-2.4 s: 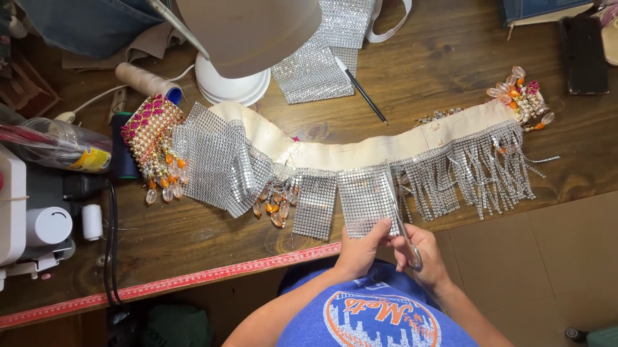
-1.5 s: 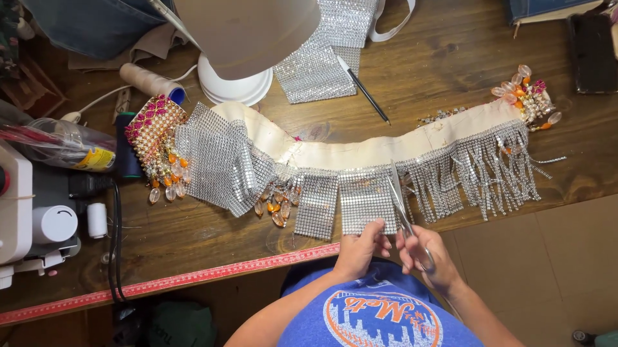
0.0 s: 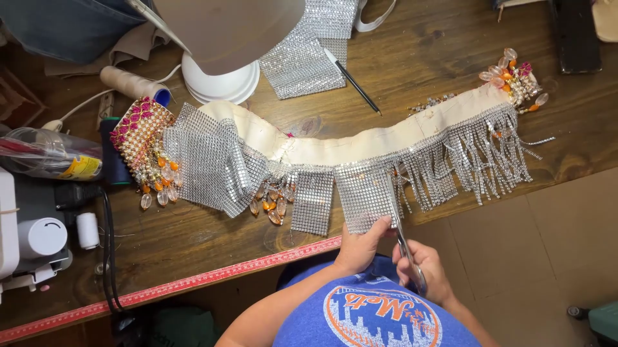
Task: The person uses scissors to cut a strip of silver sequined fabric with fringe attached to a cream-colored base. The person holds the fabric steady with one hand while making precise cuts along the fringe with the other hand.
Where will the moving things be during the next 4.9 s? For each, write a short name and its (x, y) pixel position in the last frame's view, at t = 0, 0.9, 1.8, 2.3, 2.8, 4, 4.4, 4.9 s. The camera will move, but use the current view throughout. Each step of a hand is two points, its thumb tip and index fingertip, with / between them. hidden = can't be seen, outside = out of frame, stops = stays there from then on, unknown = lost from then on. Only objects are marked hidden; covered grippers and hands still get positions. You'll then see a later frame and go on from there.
metal scissors: (406, 246) (402, 231) (401, 214) (398, 211) (406, 228) (405, 247) (405, 244) (404, 240)
left hand: (388, 217)/(386, 215) (387, 217)/(384, 213) (378, 214)/(379, 211) (378, 215)/(379, 215) (377, 214)/(378, 212) (380, 210)/(381, 213) (378, 213)/(377, 216) (377, 213)/(373, 211)
right hand: (402, 263)/(396, 262) (393, 242)/(395, 251) (397, 226)/(389, 233) (387, 220)/(382, 225) (405, 240)/(393, 243) (398, 278)/(403, 282) (408, 271)/(402, 273) (412, 265)/(401, 269)

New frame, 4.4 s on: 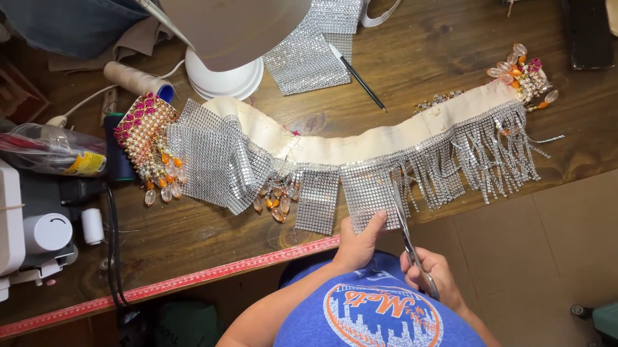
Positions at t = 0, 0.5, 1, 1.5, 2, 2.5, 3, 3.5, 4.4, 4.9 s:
metal scissors: (408, 243) (407, 238) (403, 233) (402, 228) (401, 226) (401, 227) (400, 231) (409, 255) (404, 258) (404, 254)
right hand: (411, 271)/(405, 272) (415, 264)/(404, 268) (394, 245)/(396, 254) (401, 244)/(391, 249) (393, 239)/(396, 251) (391, 243)/(394, 250) (386, 246)/(396, 254) (418, 293)/(406, 286) (400, 286)/(399, 281) (397, 278)/(398, 278)

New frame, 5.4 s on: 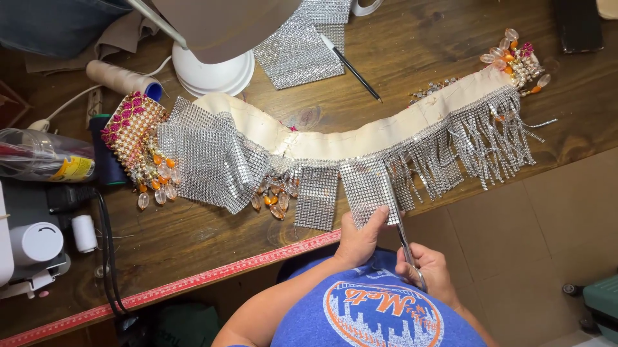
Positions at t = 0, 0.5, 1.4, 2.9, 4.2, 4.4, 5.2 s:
metal scissors: (404, 238) (402, 233) (406, 235) (405, 247) (395, 228) (395, 226) (401, 250)
right hand: (396, 266)/(402, 269) (393, 252)/(398, 259) (414, 261)/(402, 263) (398, 274)/(400, 271) (386, 242)/(389, 250) (384, 240)/(390, 251) (403, 282)/(398, 283)

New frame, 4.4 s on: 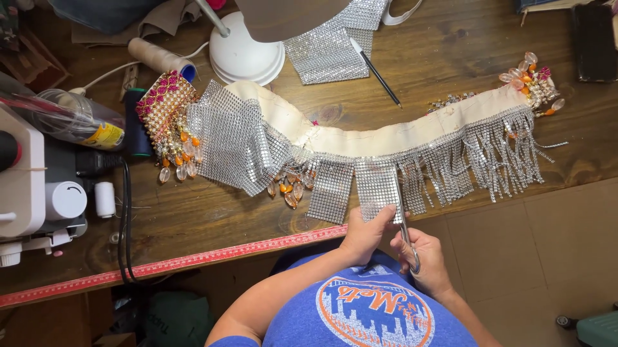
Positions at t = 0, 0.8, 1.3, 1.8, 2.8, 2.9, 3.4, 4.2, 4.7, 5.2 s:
metal scissors: (405, 227) (408, 251) (403, 248) (401, 239) (399, 225) (400, 226) (401, 251) (393, 256) (393, 245) (392, 241)
left hand: (394, 205)/(397, 205) (389, 206)/(391, 207) (390, 206)/(393, 207) (390, 209)/(394, 209) (386, 210)/(386, 212) (382, 206)/(378, 210) (382, 204)/(379, 211) (381, 206)/(373, 215) (382, 205)/(381, 209) (381, 204)/(378, 210)
right hand: (392, 238)/(397, 251) (409, 281)/(401, 283) (392, 275)/(399, 283) (388, 257)/(395, 266) (386, 240)/(392, 249) (385, 240)/(393, 250) (402, 286)/(396, 286) (385, 283)/(386, 282) (384, 260)/(386, 269) (387, 257)/(379, 259)

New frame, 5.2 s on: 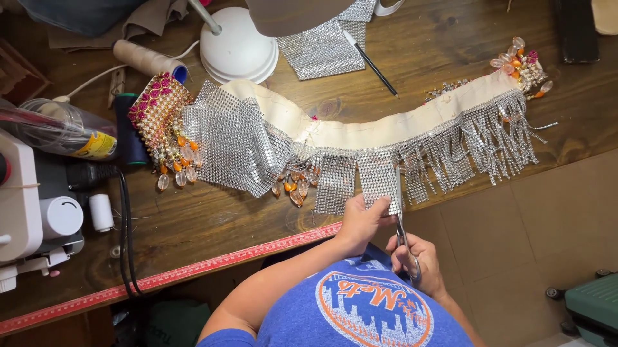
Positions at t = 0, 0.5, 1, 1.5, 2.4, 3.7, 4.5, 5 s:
metal scissors: (403, 232) (402, 226) (402, 224) (402, 217) (406, 248) (404, 242) (404, 241) (400, 237)
right hand: (399, 248)/(389, 251) (401, 243)/(390, 247) (394, 241)/(396, 253) (394, 233)/(396, 243) (409, 278)/(400, 281) (405, 271)/(397, 271) (403, 266)/(398, 271) (395, 265)/(393, 267)

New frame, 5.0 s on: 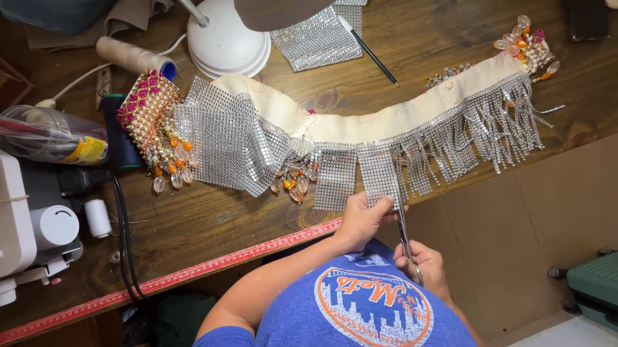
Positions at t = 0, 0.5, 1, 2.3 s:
metal scissors: (403, 232) (401, 222) (400, 214) (406, 236)
right hand: (398, 262)/(396, 263) (389, 239)/(396, 248) (388, 229)/(387, 230) (401, 265)/(392, 259)

